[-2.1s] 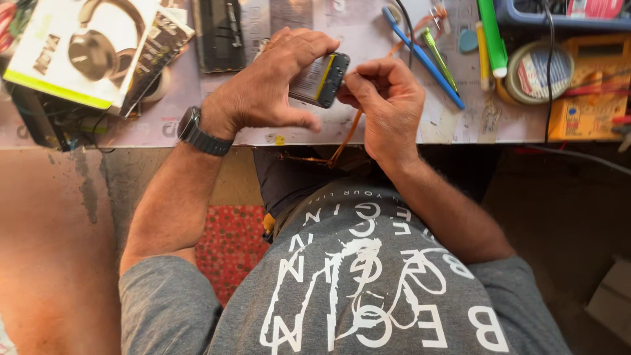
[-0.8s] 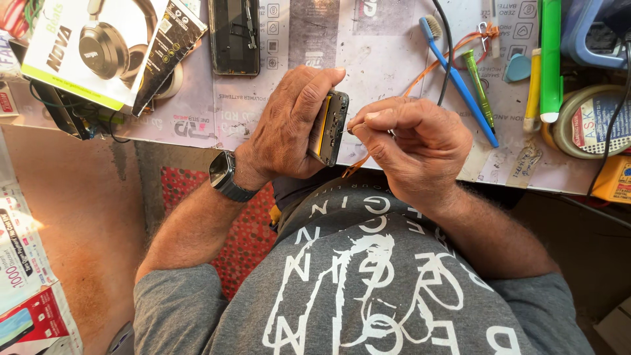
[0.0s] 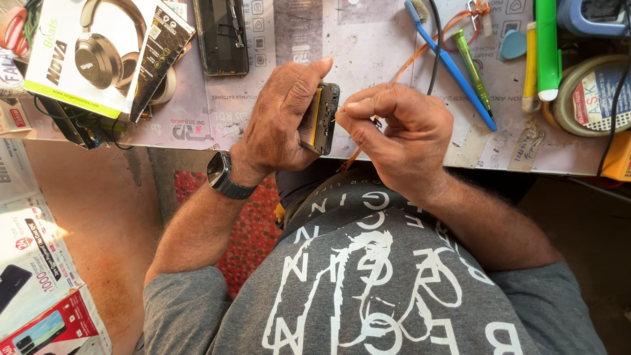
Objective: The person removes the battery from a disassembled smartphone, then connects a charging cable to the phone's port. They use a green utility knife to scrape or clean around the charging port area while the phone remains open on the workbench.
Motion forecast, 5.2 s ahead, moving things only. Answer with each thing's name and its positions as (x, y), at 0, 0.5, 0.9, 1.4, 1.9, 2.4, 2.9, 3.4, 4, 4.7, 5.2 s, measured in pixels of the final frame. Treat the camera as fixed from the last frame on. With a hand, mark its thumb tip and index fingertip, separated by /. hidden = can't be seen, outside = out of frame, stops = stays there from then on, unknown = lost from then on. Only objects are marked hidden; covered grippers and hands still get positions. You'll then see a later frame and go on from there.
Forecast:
right hand: (346, 119)/(353, 113) (350, 118)/(357, 113) (350, 116)/(359, 112) (351, 115)/(359, 113) (351, 115)/(358, 115) (351, 115)/(360, 115) (353, 114)/(363, 117) stops

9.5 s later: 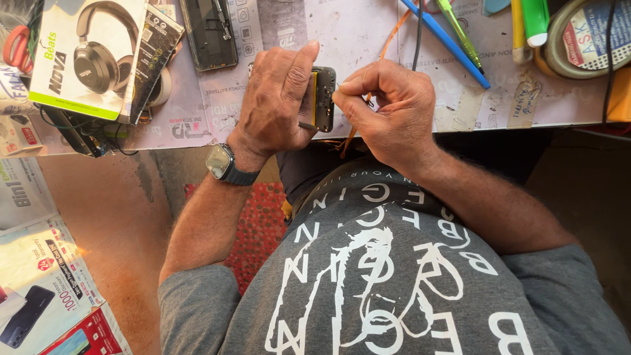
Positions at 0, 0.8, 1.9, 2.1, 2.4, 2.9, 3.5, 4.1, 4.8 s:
disassembled smartphone: (317, 98) (316, 97) (311, 94) (307, 98) (304, 100) (305, 100) (306, 98) (294, 94) (263, 76)
left hand: (322, 100)/(313, 41) (323, 98)/(310, 39) (319, 97)/(302, 37) (317, 100)/(298, 40) (316, 100)/(293, 40) (314, 94)/(290, 41) (307, 88)/(289, 41) (320, 92)/(275, 48) (292, 79)/(242, 31)
right hand: (340, 95)/(347, 96) (338, 92)/(348, 93) (345, 89)/(354, 84) (341, 90)/(352, 85) (335, 95)/(344, 93) (328, 95)/(340, 97) (325, 95)/(338, 98) (341, 102)/(347, 92) (462, 11)/outside

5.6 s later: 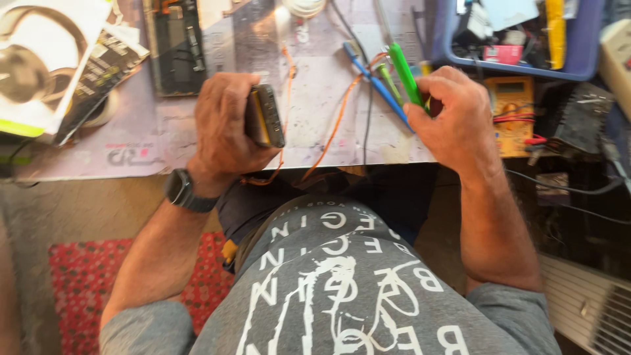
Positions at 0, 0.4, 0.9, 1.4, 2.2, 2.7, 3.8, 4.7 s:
disassembled smartphone: (263, 116) (253, 128) (251, 140) (250, 144) (249, 138) (254, 139) (259, 137) (263, 134)
green utility knife: (407, 79) (351, 134) (327, 152) (397, 134) (344, 151) (341, 160) (346, 168) (354, 155)
left hand: (286, 125)/(254, 74) (276, 128)/(244, 86) (269, 138)/(239, 100) (271, 142)/(238, 105) (273, 135)/(230, 97) (275, 135)/(235, 99) (274, 133)/(240, 98) (282, 133)/(245, 96)
right hand: (409, 104)/(414, 80) (358, 145)/(341, 137) (331, 167)/(320, 163) (366, 164)/(346, 141) (316, 160)/(296, 138) (309, 160)/(292, 140) (304, 154)/(293, 139) (304, 142)/(296, 136)

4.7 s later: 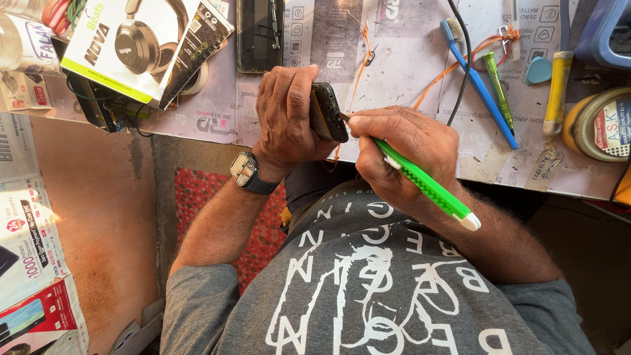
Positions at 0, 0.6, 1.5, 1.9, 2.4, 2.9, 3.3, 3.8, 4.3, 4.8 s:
left hand: (350, 113)/(314, 66) (355, 117)/(318, 66) (360, 118)/(316, 61) (362, 120)/(316, 60) (363, 119)/(314, 61) (351, 112)/(315, 64) (356, 116)/(318, 65) (357, 117)/(317, 65) (359, 116)/(319, 66) (351, 107)/(321, 64)

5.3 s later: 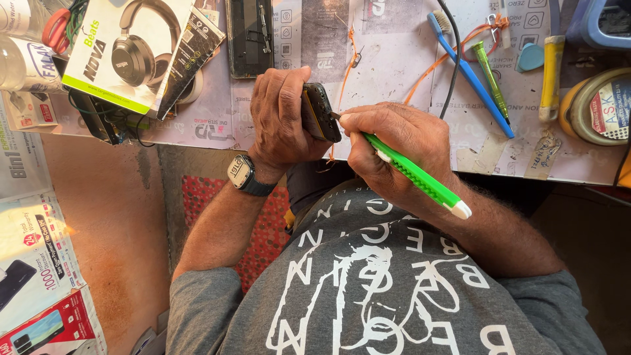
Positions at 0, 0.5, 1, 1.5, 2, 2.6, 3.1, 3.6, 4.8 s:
left hand: (337, 108)/(306, 67) (341, 110)/(306, 67) (352, 119)/(302, 65) (351, 116)/(302, 64) (348, 113)/(300, 65) (350, 114)/(302, 64) (348, 114)/(304, 66) (343, 111)/(311, 68) (342, 102)/(313, 59)
right hand: (357, 132)/(352, 124) (360, 133)/(353, 124) (361, 129)/(354, 121) (361, 128)/(355, 121) (365, 130)/(358, 122) (362, 132)/(355, 122) (356, 133)/(353, 125) (365, 133)/(359, 123) (360, 123)/(362, 115)

